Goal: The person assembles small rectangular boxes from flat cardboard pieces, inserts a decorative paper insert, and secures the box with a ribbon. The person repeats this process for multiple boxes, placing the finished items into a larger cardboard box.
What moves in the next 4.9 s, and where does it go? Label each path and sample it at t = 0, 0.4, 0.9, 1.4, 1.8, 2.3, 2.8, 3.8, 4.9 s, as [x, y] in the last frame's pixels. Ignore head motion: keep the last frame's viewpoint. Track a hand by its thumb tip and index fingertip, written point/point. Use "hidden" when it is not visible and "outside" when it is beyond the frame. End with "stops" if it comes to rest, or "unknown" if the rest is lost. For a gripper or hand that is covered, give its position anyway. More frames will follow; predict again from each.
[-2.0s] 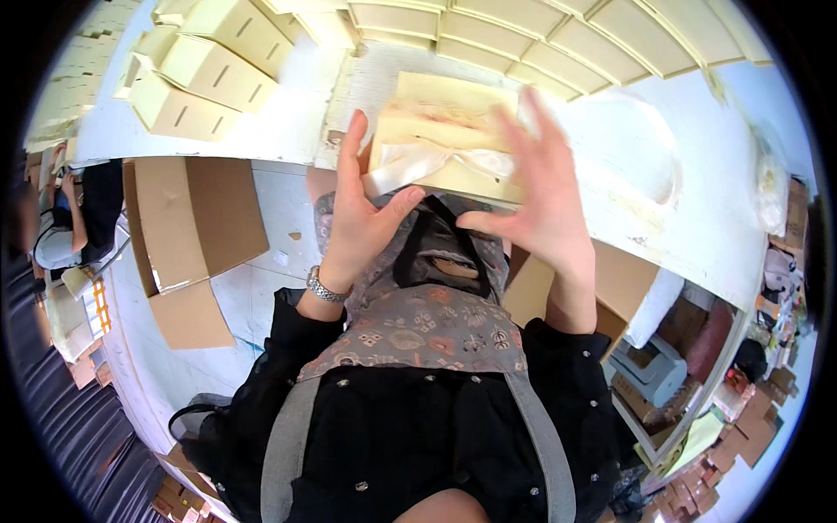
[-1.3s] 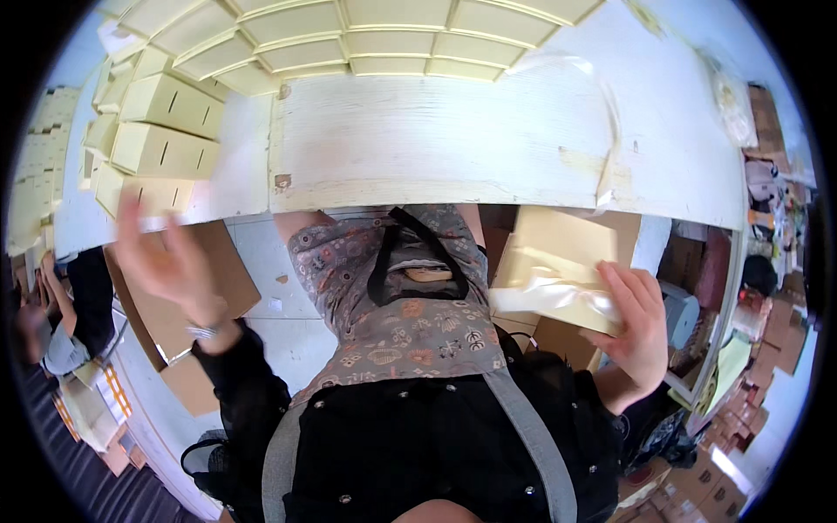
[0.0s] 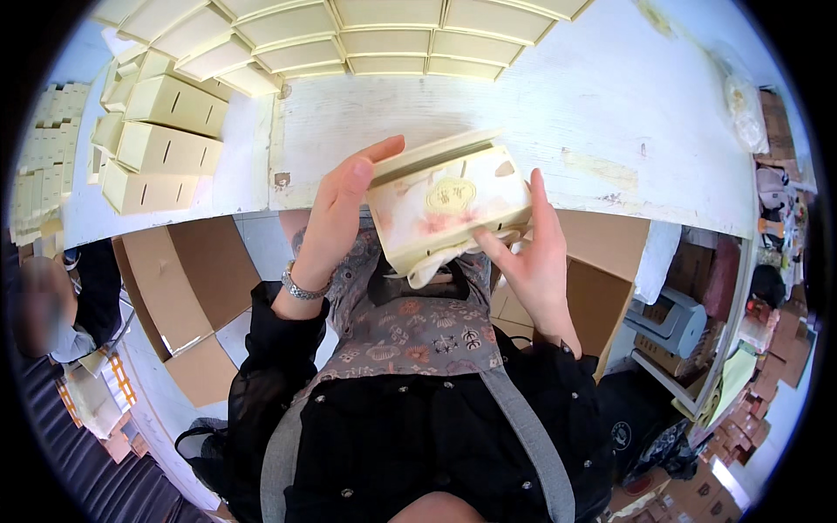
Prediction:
cream floral gift box with tied bow: [449, 207] [455, 210] [497, 235] [521, 281] [543, 283] stops
cream floral gift box with slots: [150, 188] [150, 188] [150, 188] [150, 188] [150, 188] [150, 188] [150, 188] [364, 220] [429, 220]
cream satin ribbon: [497, 280] [497, 280] [497, 280] [497, 280] [497, 280] [505, 282] [669, 107] [562, 119] [562, 119]
left hand: [367, 161]/[395, 143] [385, 173]/[424, 168] [432, 250]/[449, 202] [556, 198]/[598, 180] [525, 169]/[577, 144] [538, 177]/[590, 162] [515, 238]/[548, 206] [330, 279]/[296, 211] [399, 244]/[378, 228]
right hand: [473, 241]/[534, 169] [487, 237]/[519, 216] [516, 228]/[556, 216] [528, 298]/[518, 297] [490, 246]/[478, 251] [497, 270]/[489, 268] [642, 124]/[646, 128] [406, 259]/[382, 243] [479, 193]/[454, 151]

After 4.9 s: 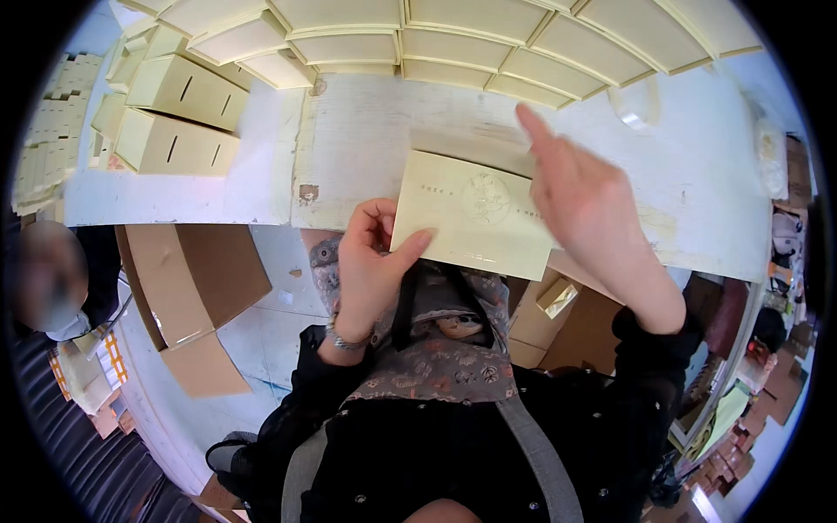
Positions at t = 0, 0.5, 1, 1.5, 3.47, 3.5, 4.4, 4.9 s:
cream floral gift box with slots: [473, 212] [486, 208] [471, 212] [437, 173] [485, 216] [478, 218] [461, 198] [496, 198]
cream satin ribbon: hidden [472, 200] [457, 216] [615, 249] [592, 212] [589, 208] [608, 172] [599, 197]
left hand: [429, 237]/[404, 213] [414, 281]/[408, 270] [421, 271]/[404, 259] [389, 202]/[347, 164] [447, 246]/[436, 209] [438, 251]/[427, 219] [417, 237]/[404, 222] [402, 225]/[389, 188]
right hand: [544, 187]/[525, 125] [552, 158]/[566, 135] [534, 222]/[525, 204] [617, 280]/[612, 269] [560, 194]/[562, 179] [552, 192]/[557, 172] [561, 159]/[569, 154] [563, 202]/[546, 189]

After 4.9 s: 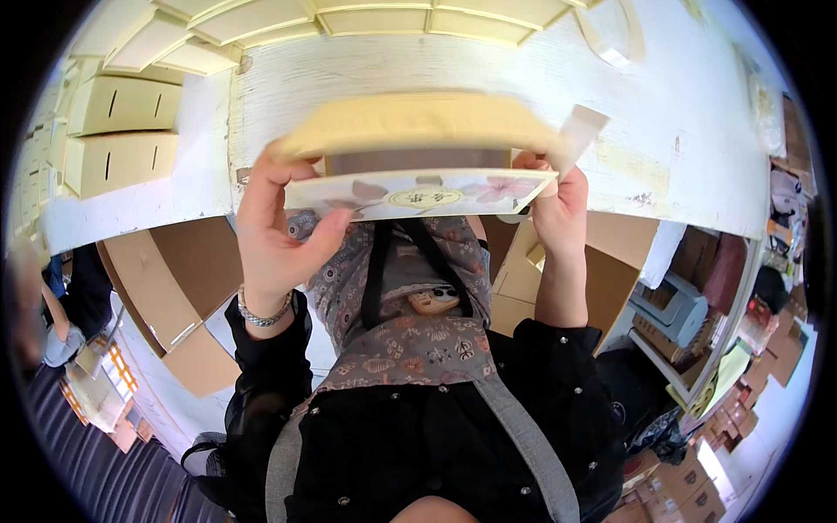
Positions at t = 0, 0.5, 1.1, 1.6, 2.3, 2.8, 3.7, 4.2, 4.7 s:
cream floral gift box with slots: [421, 157] [423, 162] [387, 130] [401, 133] [361, 120] [424, 129] [494, 124] hidden hidden
cream satin ribbon: [573, 141] [575, 158] [522, 240] [543, 115] [516, 185] [486, 159] [541, 175] [560, 155] [537, 178]
left hand: [336, 203]/[311, 165] [361, 228]/[332, 224] [355, 209]/[342, 181] [337, 233]/[360, 166] [260, 125]/[224, 151] [304, 146]/[311, 155] [411, 93]/[483, 99] unknown
right hand: [530, 151]/[509, 138] [544, 166]/[519, 144] [519, 226]/[526, 176] [480, 140]/[498, 101] [511, 200]/[499, 165] [490, 180]/[491, 150] [535, 204]/[547, 180] [557, 166]/[562, 155] [536, 197]/[548, 194]

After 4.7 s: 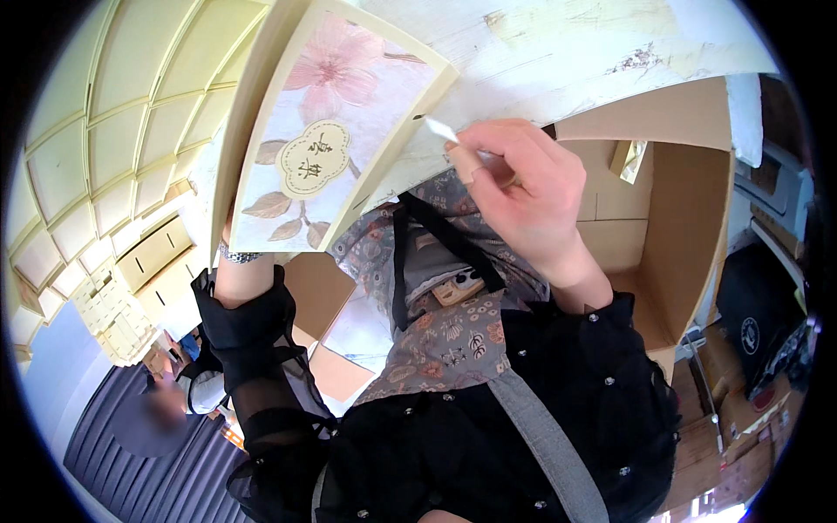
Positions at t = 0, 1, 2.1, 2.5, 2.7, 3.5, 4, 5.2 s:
cream floral gift box with slots: hidden [334, 131] [282, 196] [288, 267] [287, 247] [272, 213] [275, 218] [285, 245]
cream satin ribbon: [442, 131] [433, 134] [409, 178] [324, 240] [298, 209] [367, 252] [413, 222] hidden
right hand: [461, 152]/[467, 142] [461, 144]/[452, 130] [351, 157]/[317, 81] [338, 267]/[345, 226] [313, 208]/[309, 193] [302, 194]/[289, 194] [288, 206]/[287, 197] [410, 190]/[350, 190]

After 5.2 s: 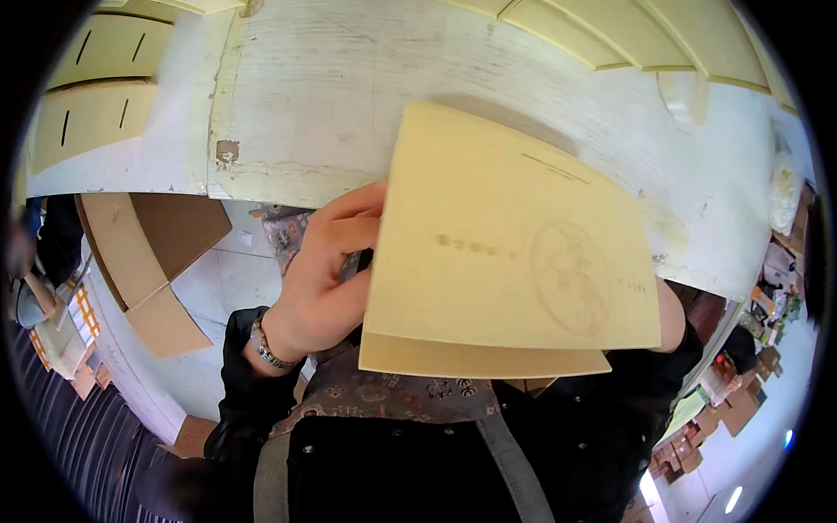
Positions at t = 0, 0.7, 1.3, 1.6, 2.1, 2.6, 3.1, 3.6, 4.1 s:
cream floral gift box with slots: [504, 242] [512, 206] [487, 202] [411, 80] [352, 93] stops
cream satin ribbon: hidden [485, 279] [363, 365] [90, 360] outside [577, 210] [496, 131] [529, 167] hidden
left hand: [400, 273]/[421, 232] [432, 251]/[408, 232] [240, 434]/[246, 405] unknown
right hand: [538, 249]/[501, 209] [553, 264]/[529, 209] [607, 216]/[596, 191] [532, 37]/[522, 82] [415, 219]/[452, 200] [601, 114]/[569, 151] [553, 176]/[545, 94] [610, 176]/[562, 126] unknown

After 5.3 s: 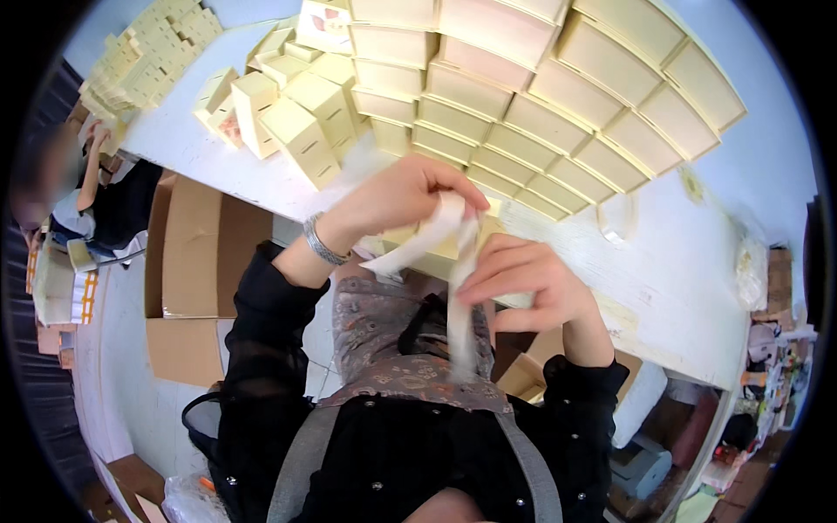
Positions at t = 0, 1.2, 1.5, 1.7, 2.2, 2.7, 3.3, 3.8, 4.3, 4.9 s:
cream floral gift box with slots: [432, 242] [458, 213] [460, 213] [458, 215] [456, 220] [467, 226] stops
cream satin ribbon: [455, 235] [443, 233] [440, 229] [438, 232] [426, 246] [455, 257] [483, 241] [481, 235] [465, 250] [477, 251]
left hand: [464, 194]/[482, 202] [383, 204]/[378, 160] [408, 239]/[418, 217] [411, 256]/[416, 223] [415, 247]/[397, 258] [435, 267]/[437, 254] [462, 263]/[471, 260] [477, 252]/[481, 212] [472, 243]/[478, 233] [462, 244]/[461, 225]
right hand: [508, 285]/[484, 278] [463, 273]/[472, 232] [476, 256]/[472, 234] [479, 254]/[472, 235] [476, 261]/[473, 241] [462, 261]/[471, 242] [499, 173]/[480, 173] [506, 139]/[450, 128] [466, 269]/[478, 263] [485, 245]/[482, 225]

